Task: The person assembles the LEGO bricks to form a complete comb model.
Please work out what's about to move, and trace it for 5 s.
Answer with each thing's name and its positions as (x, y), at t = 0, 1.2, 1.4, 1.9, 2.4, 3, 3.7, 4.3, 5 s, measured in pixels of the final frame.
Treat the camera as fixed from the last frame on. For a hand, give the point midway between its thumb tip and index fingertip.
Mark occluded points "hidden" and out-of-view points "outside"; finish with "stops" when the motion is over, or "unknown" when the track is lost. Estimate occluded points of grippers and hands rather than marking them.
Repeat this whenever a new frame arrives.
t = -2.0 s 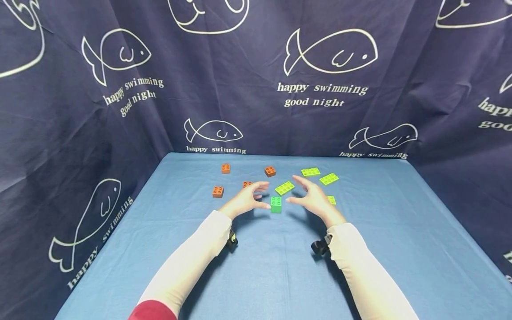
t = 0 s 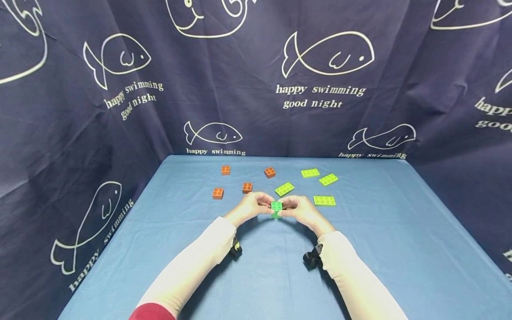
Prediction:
orange square LEGO brick: (247, 188) (247, 188) (247, 188) (247, 188) (248, 188) (247, 187) (248, 187) (252, 175) (273, 185)
left hand: (279, 208) (256, 184) (254, 184) (252, 187) (252, 190) (252, 190) (253, 188) (256, 176) (277, 186)

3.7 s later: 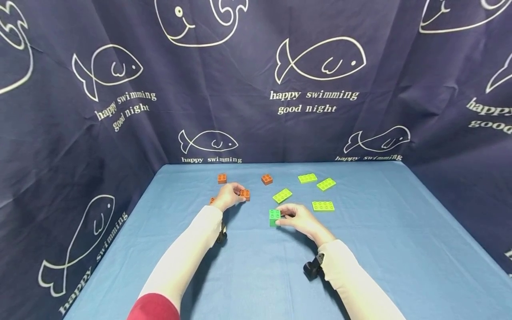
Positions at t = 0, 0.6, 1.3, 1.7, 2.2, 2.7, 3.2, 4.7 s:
orange square LEGO brick: (245, 194) (248, 182) (270, 192) (271, 201) (273, 207) stops
left hand: (250, 195) (253, 182) (274, 192) (277, 202) (279, 208) stops

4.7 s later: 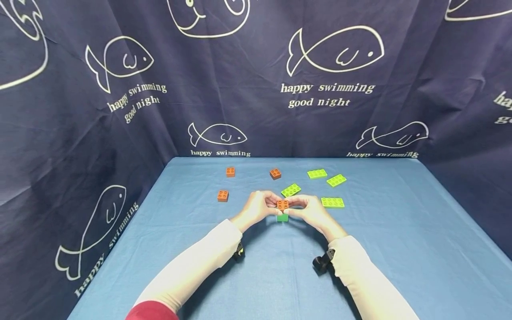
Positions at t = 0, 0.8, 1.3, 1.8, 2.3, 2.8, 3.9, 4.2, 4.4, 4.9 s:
right hand: (289, 206) (290, 206) (291, 204) (308, 196) (325, 194) (334, 195) (339, 201) stops

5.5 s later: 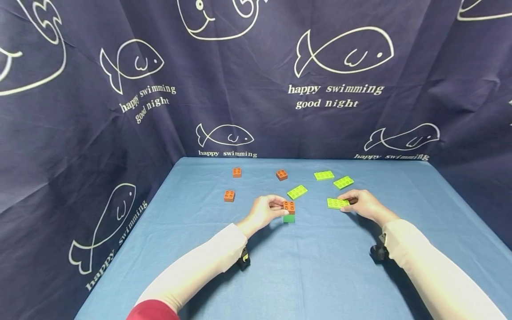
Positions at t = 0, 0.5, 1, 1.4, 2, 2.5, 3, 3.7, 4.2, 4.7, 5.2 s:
lime green LEGO plate: (338, 204) (338, 201) (326, 196) (317, 194) (303, 197) (297, 201) (295, 203) stops
right hand: (344, 205) (344, 203) (333, 198) (324, 196) (310, 198) (304, 202) (303, 204) stops

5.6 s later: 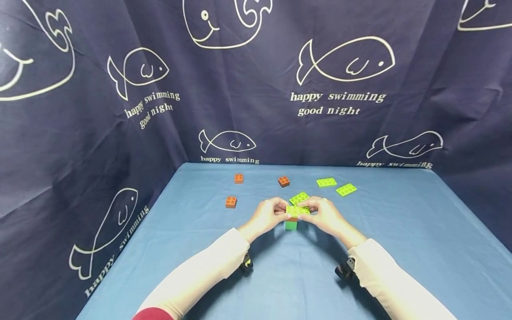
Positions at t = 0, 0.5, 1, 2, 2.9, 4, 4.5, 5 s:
orange square LEGO brick: (231, 202) (231, 202) (231, 202) (231, 202) (232, 201) (232, 201) (233, 196) (238, 194)
left hand: (295, 212) (295, 211) (285, 208) (240, 192) (236, 203) (236, 203) (235, 197) (243, 194)

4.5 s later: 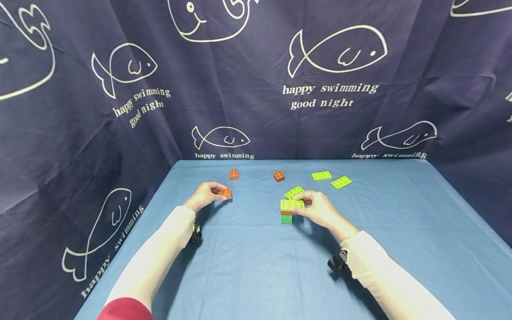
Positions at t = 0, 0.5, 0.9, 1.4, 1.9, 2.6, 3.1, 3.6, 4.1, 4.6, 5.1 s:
orange square LEGO brick: (227, 193) (232, 191) (239, 190) (245, 188) (252, 188) (270, 193) (280, 195) (286, 200) stops
left hand: (230, 194) (237, 191) (244, 190) (249, 189) (256, 188) (276, 194) (286, 196) (292, 200) stops

